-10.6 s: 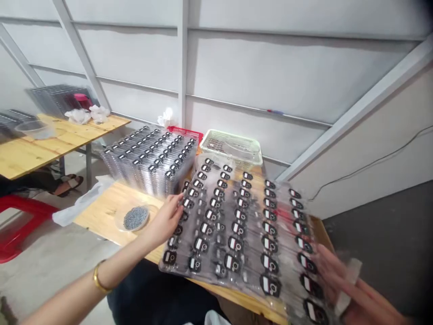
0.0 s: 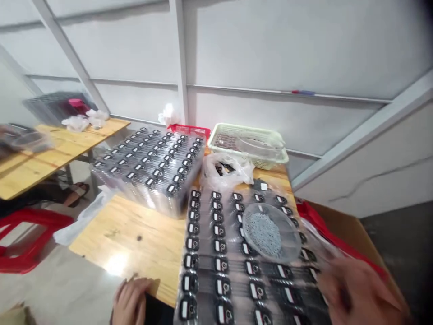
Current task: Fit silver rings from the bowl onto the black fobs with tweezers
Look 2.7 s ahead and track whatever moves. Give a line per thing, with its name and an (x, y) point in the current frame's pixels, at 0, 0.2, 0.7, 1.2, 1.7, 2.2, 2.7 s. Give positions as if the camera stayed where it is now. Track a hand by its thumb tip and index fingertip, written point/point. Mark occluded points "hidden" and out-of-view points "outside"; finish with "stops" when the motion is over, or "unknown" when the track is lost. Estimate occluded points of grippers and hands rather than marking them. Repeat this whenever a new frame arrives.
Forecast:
metal tweezers: hidden (368, 294) (296, 245) (284, 245) (283, 245) (328, 268) outside
left hand: (143, 294)/(155, 285) (155, 288)/(163, 282) (158, 287)/(164, 280) (157, 285)/(163, 280) (157, 285)/(162, 280) (159, 287)/(165, 282) outside/(180, 313)

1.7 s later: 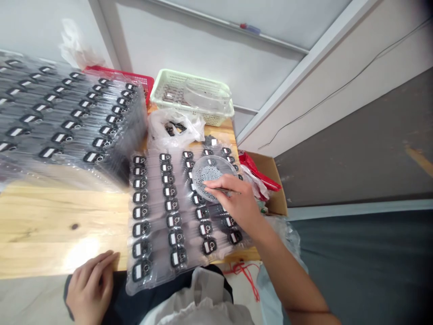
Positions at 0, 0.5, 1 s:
metal tweezers: (222, 189) (250, 198) (188, 279)
left hand: (109, 262)/(115, 255) (109, 265)/(116, 257) (139, 302)/(128, 281)
right hand: (208, 188)/(208, 193) (220, 197)/(228, 198) (164, 280)/(164, 286)

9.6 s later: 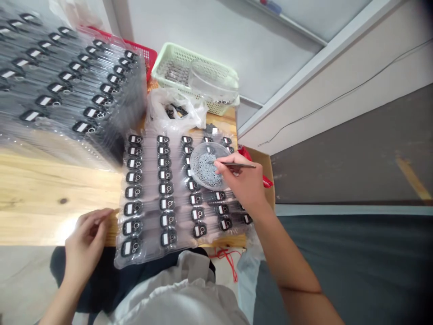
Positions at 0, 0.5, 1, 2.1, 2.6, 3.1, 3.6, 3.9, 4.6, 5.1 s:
metal tweezers: (234, 165) (233, 164) (171, 248) (159, 250) (158, 257) (158, 258) (162, 255) (164, 257) (239, 172) (239, 172)
left hand: (109, 221)/(112, 214) (108, 221)/(113, 215) (96, 237)/(102, 229) (120, 252)/(122, 240) (124, 250)/(127, 235) (124, 251)/(129, 234) (125, 250)/(127, 234) (126, 252)/(129, 233) (118, 246)/(130, 228) (115, 245)/(126, 228)
right hand: (218, 162)/(215, 165) (216, 162)/(215, 165) (165, 247)/(155, 252) (144, 246)/(135, 252) (143, 250)/(133, 254) (142, 251)/(134, 256) (145, 252)/(135, 253) (146, 250)/(137, 252) (222, 168)/(223, 171) (222, 168)/(223, 171)

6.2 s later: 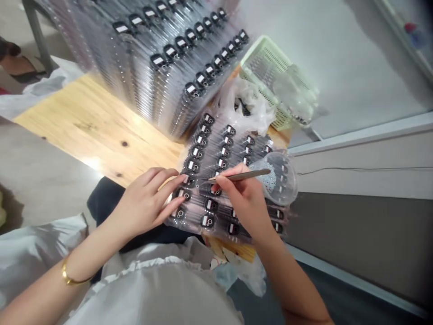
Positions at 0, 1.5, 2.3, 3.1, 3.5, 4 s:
metal tweezers: (239, 176) (220, 171) (314, 194) (303, 188) (335, 192) (231, 156)
left hand: (181, 198)/(185, 178) (187, 203)/(188, 184) (183, 199)/(192, 182) (180, 197)/(191, 181) (181, 189)/(188, 172) (184, 187)/(186, 166)
right hand: (216, 176)/(220, 181) (202, 173)/(206, 175) (291, 182)/(290, 183) (282, 178)/(279, 179) (296, 178)/(297, 181) (211, 157)/(214, 160)

